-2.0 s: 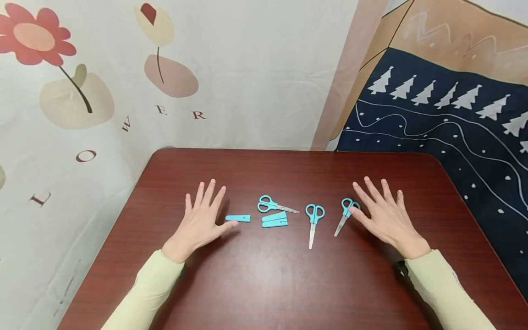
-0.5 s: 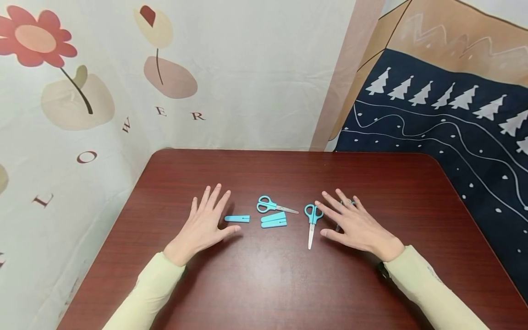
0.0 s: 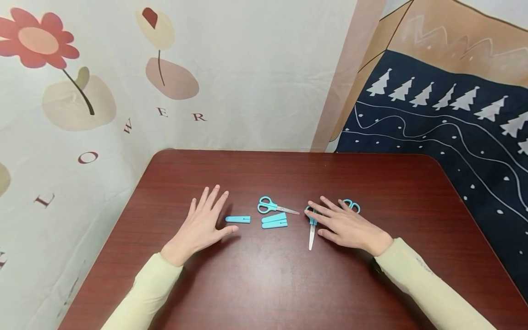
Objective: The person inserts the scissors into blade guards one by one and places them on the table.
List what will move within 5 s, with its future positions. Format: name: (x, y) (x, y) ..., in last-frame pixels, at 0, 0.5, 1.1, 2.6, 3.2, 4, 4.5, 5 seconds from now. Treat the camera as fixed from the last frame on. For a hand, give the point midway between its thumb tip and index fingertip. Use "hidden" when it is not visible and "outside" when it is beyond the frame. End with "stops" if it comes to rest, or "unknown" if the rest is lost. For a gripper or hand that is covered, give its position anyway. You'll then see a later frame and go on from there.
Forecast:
blue-handled scissors: (313, 224) (313, 225) (316, 229) (327, 224) (323, 222) (314, 221) stops
blue blade guard: (238, 219) (238, 219) (238, 219) (242, 221) (252, 220) (261, 219) (264, 220) (266, 221)
left hand: (225, 211) (230, 213) (236, 217) (239, 223) (249, 222) (258, 221) (261, 221) (263, 222)
right hand: (306, 223) (307, 228) (310, 232) (322, 228) (315, 224) (304, 224) (301, 224) (300, 224)

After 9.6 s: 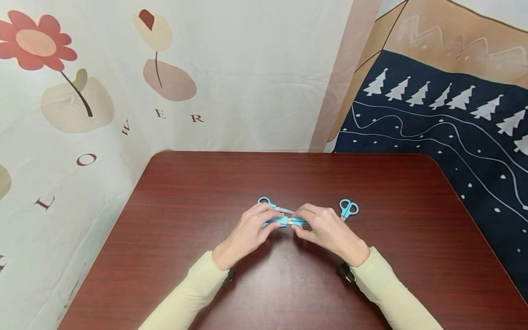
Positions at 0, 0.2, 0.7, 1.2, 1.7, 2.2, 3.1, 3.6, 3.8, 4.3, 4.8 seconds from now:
blue-handled scissors: (297, 222) (296, 221) (295, 221) (295, 221) (295, 221) (293, 222) (292, 223) (293, 226) (293, 226) (291, 225) (285, 215)
left hand: (275, 223) (275, 223) (275, 222) (275, 222) (275, 223) (277, 223) (277, 224) (275, 229) (275, 230) (275, 228) (265, 217)

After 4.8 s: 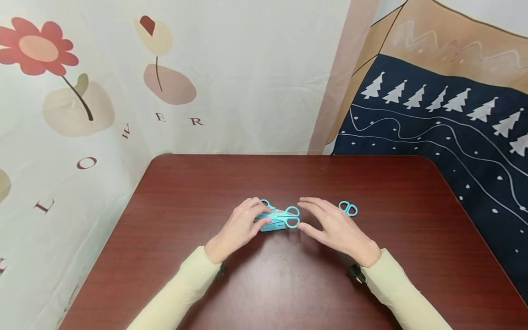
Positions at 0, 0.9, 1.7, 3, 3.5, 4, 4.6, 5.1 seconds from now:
blue-handled scissors: (285, 216) (268, 188) (265, 187) stops
blue-handled scissors: (347, 209) (347, 209) (347, 209) (347, 209) (340, 216) (342, 218) stops
blue blade guard: (267, 215) (254, 188) stops
left hand: (264, 219) (250, 190) (248, 187) (246, 194) (244, 204) (245, 211) (251, 219) (264, 229)
right hand: (291, 216) (315, 215) (318, 216) (327, 219) (331, 219) (336, 223) (335, 228) (335, 227)

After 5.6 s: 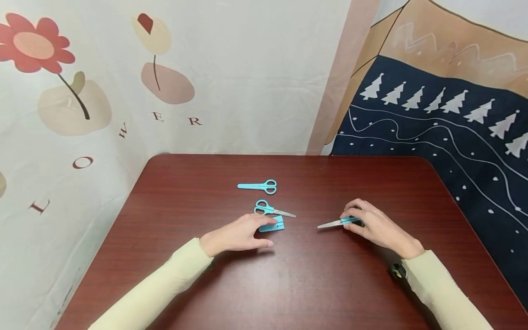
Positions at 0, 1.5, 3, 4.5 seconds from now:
blue-handled scissors: (346, 221) (347, 222) (332, 224) (316, 226)
blue blade guard: (271, 227) (268, 243) (261, 229) (259, 226)
left hand: (268, 234) (264, 249) (260, 232) (259, 229)
right hand: (337, 226) (338, 227) (321, 228) (305, 230)

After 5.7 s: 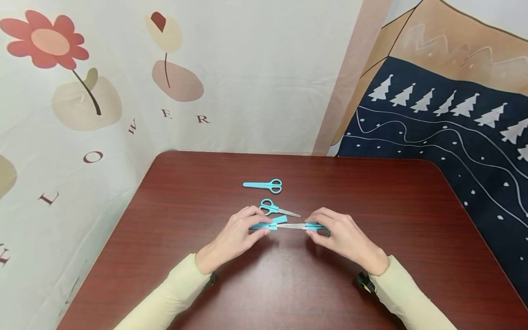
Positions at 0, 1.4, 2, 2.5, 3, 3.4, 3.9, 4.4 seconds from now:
blue-handled scissors: (311, 226) (309, 227) (305, 227) (303, 227) stops
blue blade guard: (264, 226) (268, 227) (271, 227) (273, 227) stops
left hand: (264, 229) (268, 230) (271, 230) (272, 230) stops
right hand: (300, 230) (297, 231) (294, 230) (291, 231) stops

